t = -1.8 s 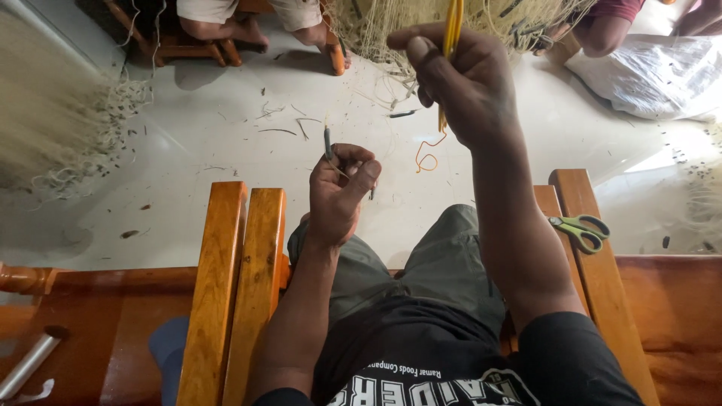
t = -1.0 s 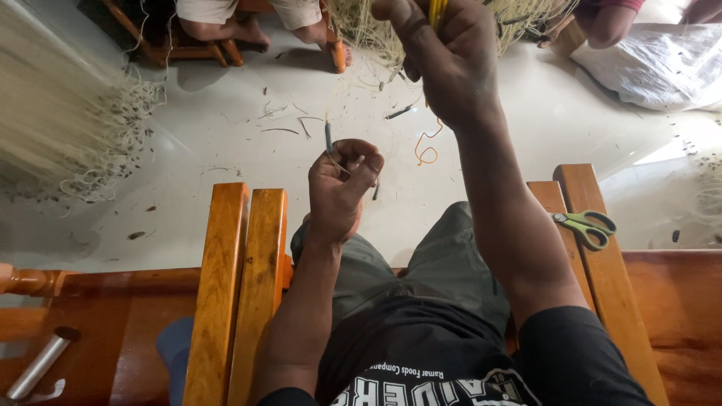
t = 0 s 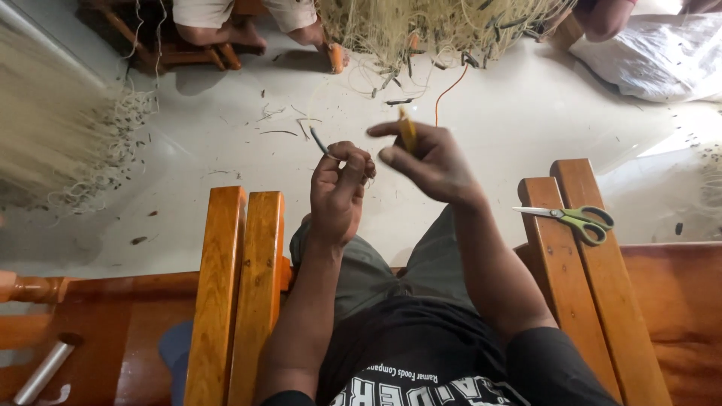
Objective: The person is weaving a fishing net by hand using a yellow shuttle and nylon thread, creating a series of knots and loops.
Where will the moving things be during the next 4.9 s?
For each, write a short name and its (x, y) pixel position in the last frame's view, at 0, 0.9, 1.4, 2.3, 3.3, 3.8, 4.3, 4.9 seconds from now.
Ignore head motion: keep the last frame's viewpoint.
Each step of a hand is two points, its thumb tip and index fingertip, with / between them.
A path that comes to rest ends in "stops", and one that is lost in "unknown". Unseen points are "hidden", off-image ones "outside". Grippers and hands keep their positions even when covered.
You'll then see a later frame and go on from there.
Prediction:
yellow netting shuttle: (407, 132) (435, 181) (403, 154) (374, 178) (476, 200) (379, 124) (308, 121) (330, 114)
net cord with grey sinkers: (320, 143) (279, 139) (291, 135) (334, 138) (305, 142) (236, 124) (221, 132) (252, 131)
left hand: (357, 159)/(363, 161) (323, 162)/(310, 163) (328, 158)/(316, 163) (339, 151)/(356, 168) (366, 169)/(335, 174) (275, 143)/(260, 153) (247, 152)/(245, 161) (277, 149)/(275, 157)
right hand: (382, 153)/(373, 135) (402, 193)/(399, 196) (410, 149)/(391, 149) (379, 185)/(382, 189) (438, 213)/(419, 203) (380, 141)/(361, 124) (310, 119)/(305, 118) (331, 111)/(335, 111)

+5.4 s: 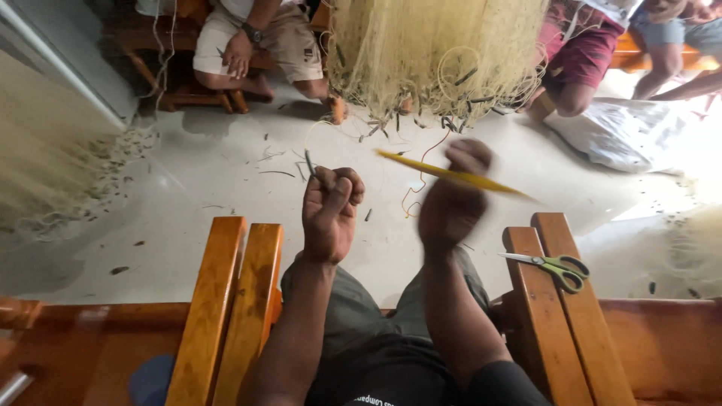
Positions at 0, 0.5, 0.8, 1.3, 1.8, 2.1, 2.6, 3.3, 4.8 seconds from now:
yellow netting shuttle: (453, 176) (439, 279) (408, 188) (382, 179) (467, 236) (502, 291) (414, 280) (392, 297) (584, 261)
net cord with grey sinkers: (310, 165) (302, 160) (305, 166) (315, 162) (331, 165) (320, 167) (316, 172) (304, 170) (323, 144)
left hand: (346, 181)/(329, 192) (364, 181)/(328, 184) (387, 195)/(331, 191) (335, 173)/(341, 184) (363, 185)/(347, 195) (351, 187)/(341, 197) (345, 194)/(335, 200) (357, 198)/(326, 201) (368, 179)/(336, 180)
right hand: (454, 184)/(448, 155) (452, 258)/(447, 240) (409, 192)/(403, 183) (383, 182)/(373, 169) (477, 263)/(471, 242) (501, 297)/(496, 284) (420, 287)/(396, 282) (398, 302)/(377, 305) (594, 271)/(576, 255)

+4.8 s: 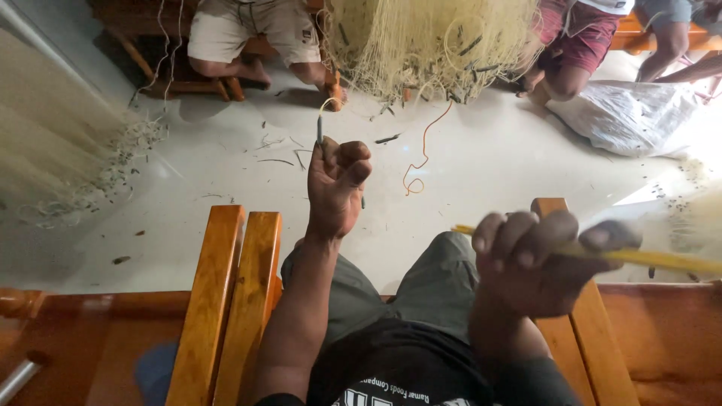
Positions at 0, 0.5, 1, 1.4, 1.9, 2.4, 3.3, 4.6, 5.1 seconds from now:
yellow netting shuttle: (592, 250) (493, 282) (522, 242) (351, 167) (351, 158) (459, 243) (390, 201) (378, 287) (390, 294)
net cord with grey sinkers: (319, 132) (345, 134) (321, 153) (271, 163) (321, 175) (310, 164) (322, 166) (295, 182) (291, 183)
left hand: (367, 167)/(334, 169) (375, 166)/(373, 142) (305, 156)/(311, 159) (277, 175)/(285, 174) (336, 180)/(338, 176) (332, 170)/(319, 170) (346, 168)/(333, 165) (312, 199)/(310, 187) (310, 199)/(309, 189)
right hand: (602, 261)/(585, 245) (480, 290)/(476, 280) (545, 261)/(534, 240) (358, 173)/(354, 163) (362, 163)/(364, 152) (452, 258)/(457, 247) (383, 202)/(382, 189) (366, 294)/(380, 309) (380, 296)/(390, 309)

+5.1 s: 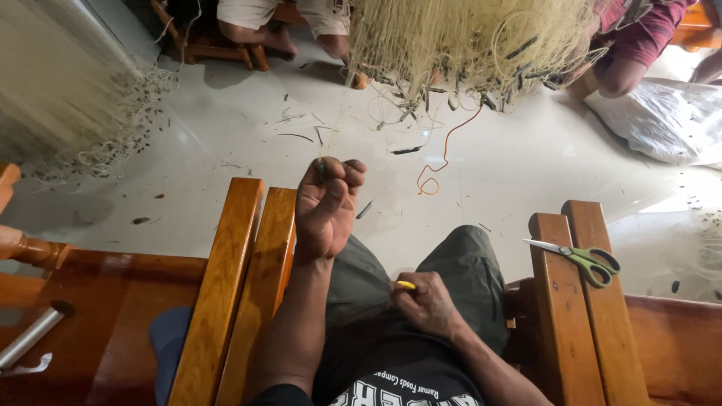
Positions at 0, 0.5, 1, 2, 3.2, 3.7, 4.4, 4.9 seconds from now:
yellow netting shuttle: (407, 286) (433, 341) (439, 143) (529, 206) (424, 178) (402, 140) (372, 325) (417, 183)
net cord with grey sinkers: (320, 166) (304, 146) (321, 138) (330, 116) (304, 128) (340, 138) (356, 137) (357, 140)
left hand: (339, 184)/(338, 174) (350, 171)/(320, 164) (330, 138)/(331, 153) (351, 116)/(343, 129) (298, 135)/(310, 143) (339, 145)/(349, 152) (383, 149)/(366, 145) (373, 146)/(365, 147)
right hand: (397, 287)/(405, 302) (408, 331)/(439, 335) (415, 146)/(418, 133) (523, 223)/(517, 201) (428, 181)/(427, 173) (401, 148)/(412, 130) (392, 320)/(376, 315) (428, 189)/(424, 173)

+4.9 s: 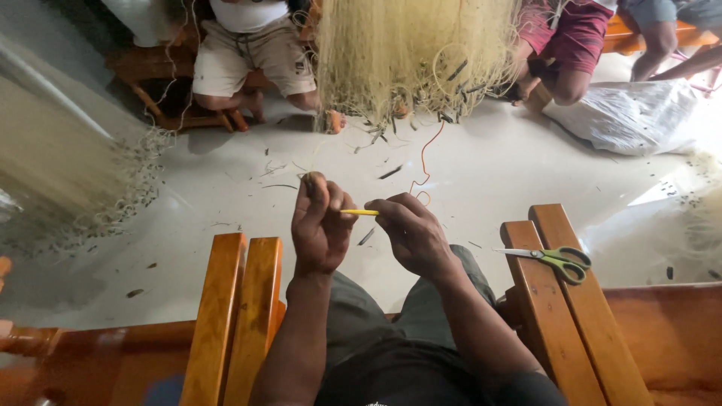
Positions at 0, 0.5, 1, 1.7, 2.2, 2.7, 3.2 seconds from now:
yellow netting shuttle: (370, 212) (516, 254) (398, 245) (474, 220) (413, 278) (433, 300) (364, 174)
net cord with grey sinkers: (309, 183) (291, 188) (274, 194) (269, 200) (276, 199) (251, 194) (266, 181)
left hand: (324, 186)/(318, 188) (319, 188)/(305, 189) (295, 201)/(282, 198) (292, 202)/(279, 197) (297, 204)/(288, 198) (301, 205)/(272, 199) (278, 179)/(274, 192)
right hand: (382, 216)/(374, 202) (451, 248)/(448, 234) (392, 257)/(385, 249) (448, 226)/(436, 225) (395, 282)/(386, 280) (409, 299)/(396, 301) (373, 170)/(369, 156)

